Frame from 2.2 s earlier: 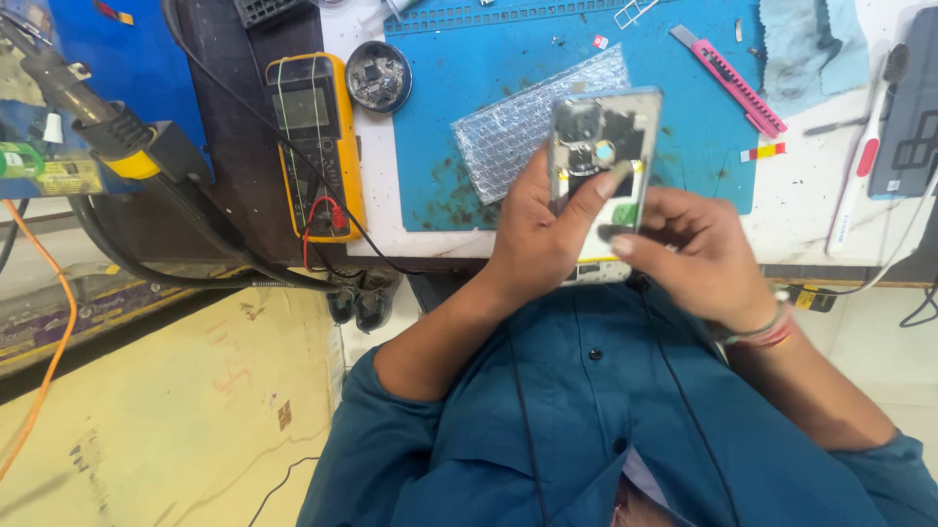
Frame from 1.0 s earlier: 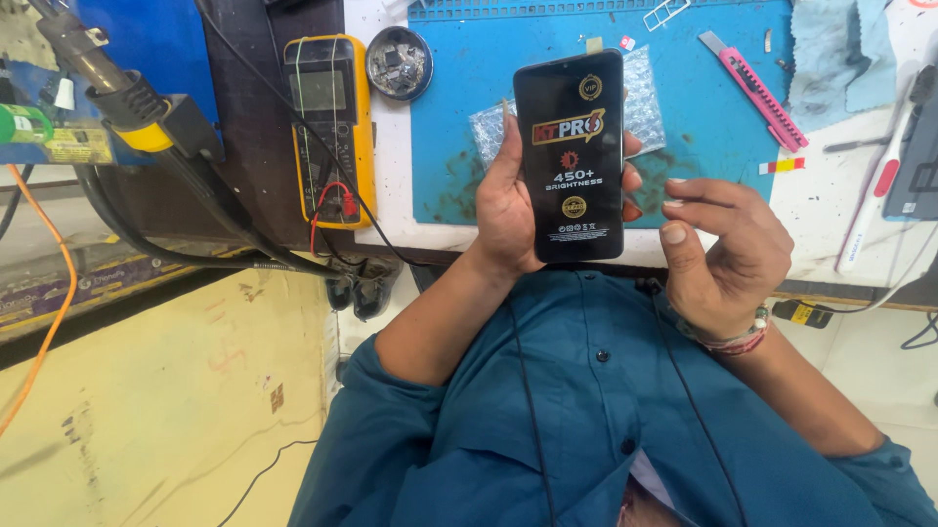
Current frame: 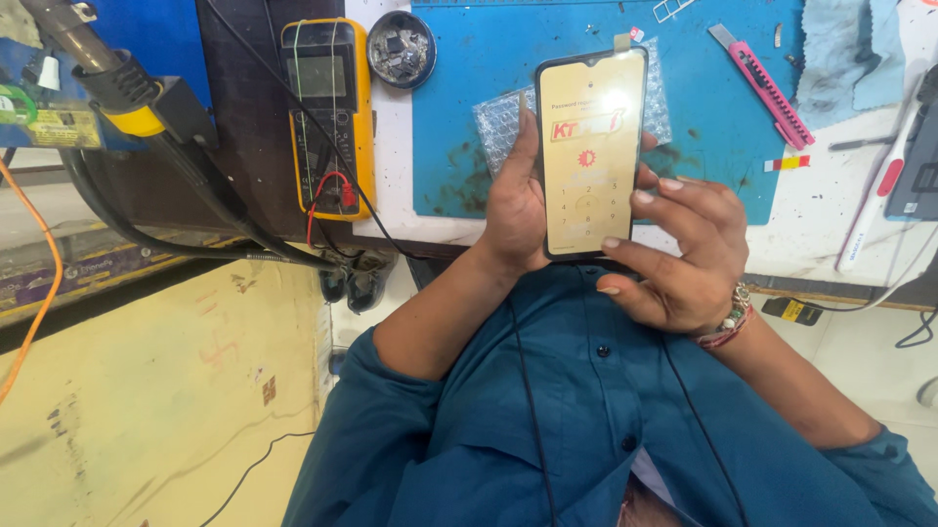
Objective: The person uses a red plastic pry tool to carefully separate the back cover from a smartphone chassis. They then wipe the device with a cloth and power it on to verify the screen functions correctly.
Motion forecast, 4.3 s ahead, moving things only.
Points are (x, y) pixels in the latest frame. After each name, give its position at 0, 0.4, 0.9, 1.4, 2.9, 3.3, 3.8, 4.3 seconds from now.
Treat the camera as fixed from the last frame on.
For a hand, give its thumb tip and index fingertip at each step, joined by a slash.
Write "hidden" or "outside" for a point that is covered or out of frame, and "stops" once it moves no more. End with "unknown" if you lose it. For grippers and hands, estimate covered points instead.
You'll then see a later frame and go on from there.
smartphone with printed screen film: (589, 154) (588, 151) (589, 154) (588, 154) (589, 158) (575, 149) (627, 152) (643, 226)
left hand: (520, 110)/(625, 114) (516, 112)/(621, 111) (516, 116)/(620, 111) (517, 117)/(622, 113) (514, 130)/(617, 118) (501, 132)/(602, 112) (565, 164)/(491, 64) (613, 219)/(624, 190)
right hand: (593, 282)/(610, 243) (570, 302)/(588, 252) (579, 300)/(606, 261) (573, 300)/(595, 257) (560, 287)/(584, 206) (598, 250)/(639, 182) (671, 177)/(698, 165) (669, 228)/(682, 192)

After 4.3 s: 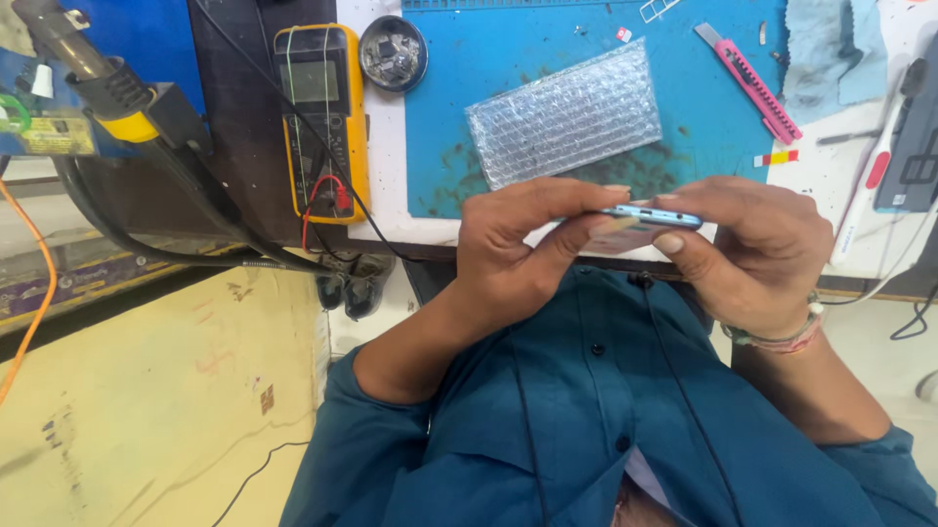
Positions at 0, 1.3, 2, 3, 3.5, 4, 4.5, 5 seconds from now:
smartphone with printed screen film: (633, 228) (627, 256) (610, 247) (623, 243) (601, 217) (592, 207) (623, 232) (620, 239)
orange-red rubber band: hidden hidden hidden hidden hidden hidden (652, 131) (648, 163)
left hand: (603, 222)/(613, 194) (621, 247)/(626, 200) (595, 203)/(613, 183) (609, 233)/(602, 175) (584, 205)/(604, 188) (579, 187)/(597, 165) (602, 201)/(634, 164) (609, 210)/(641, 192)
right hand: (659, 229)/(671, 193) (687, 221)/(678, 200) (663, 206)/(651, 181) (673, 204)/(664, 189) (822, 22)/(827, 17) (805, 31)/outside (685, 145)/(699, 105) (675, 167)/(673, 130)

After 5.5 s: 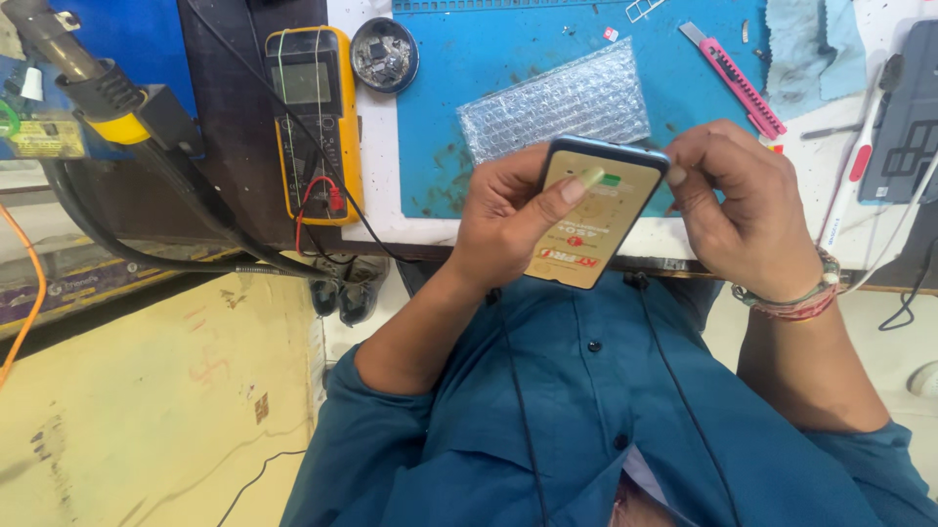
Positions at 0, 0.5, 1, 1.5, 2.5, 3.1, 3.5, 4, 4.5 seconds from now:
smartphone with printed screen film: (591, 212) (639, 249) (626, 211) (587, 267) (599, 248) (629, 177) (645, 179) (655, 190) (641, 197)
orange-red rubber band: (682, 186) (727, 227) (670, 234) (636, 280) (639, 238) (640, 121) (645, 120) (646, 137) (620, 149)
left hand: (574, 190)/(592, 185) (615, 215)/(642, 201) (622, 210)/(645, 189) (588, 276)/(598, 260) (617, 243)/(613, 221) (619, 152)/(626, 106) (586, 154)/(588, 141) (577, 121)/(580, 70) (588, 117)/(615, 104)
right hand: (681, 174)/(676, 180) (775, 210)/(761, 89) (652, 227)/(653, 209) (640, 331)/(610, 256) (675, 190)/(634, 164) (652, 205)/(632, 182) (698, 194)/(664, 163) (724, 205)/(681, 175) (718, 206)/(666, 186)

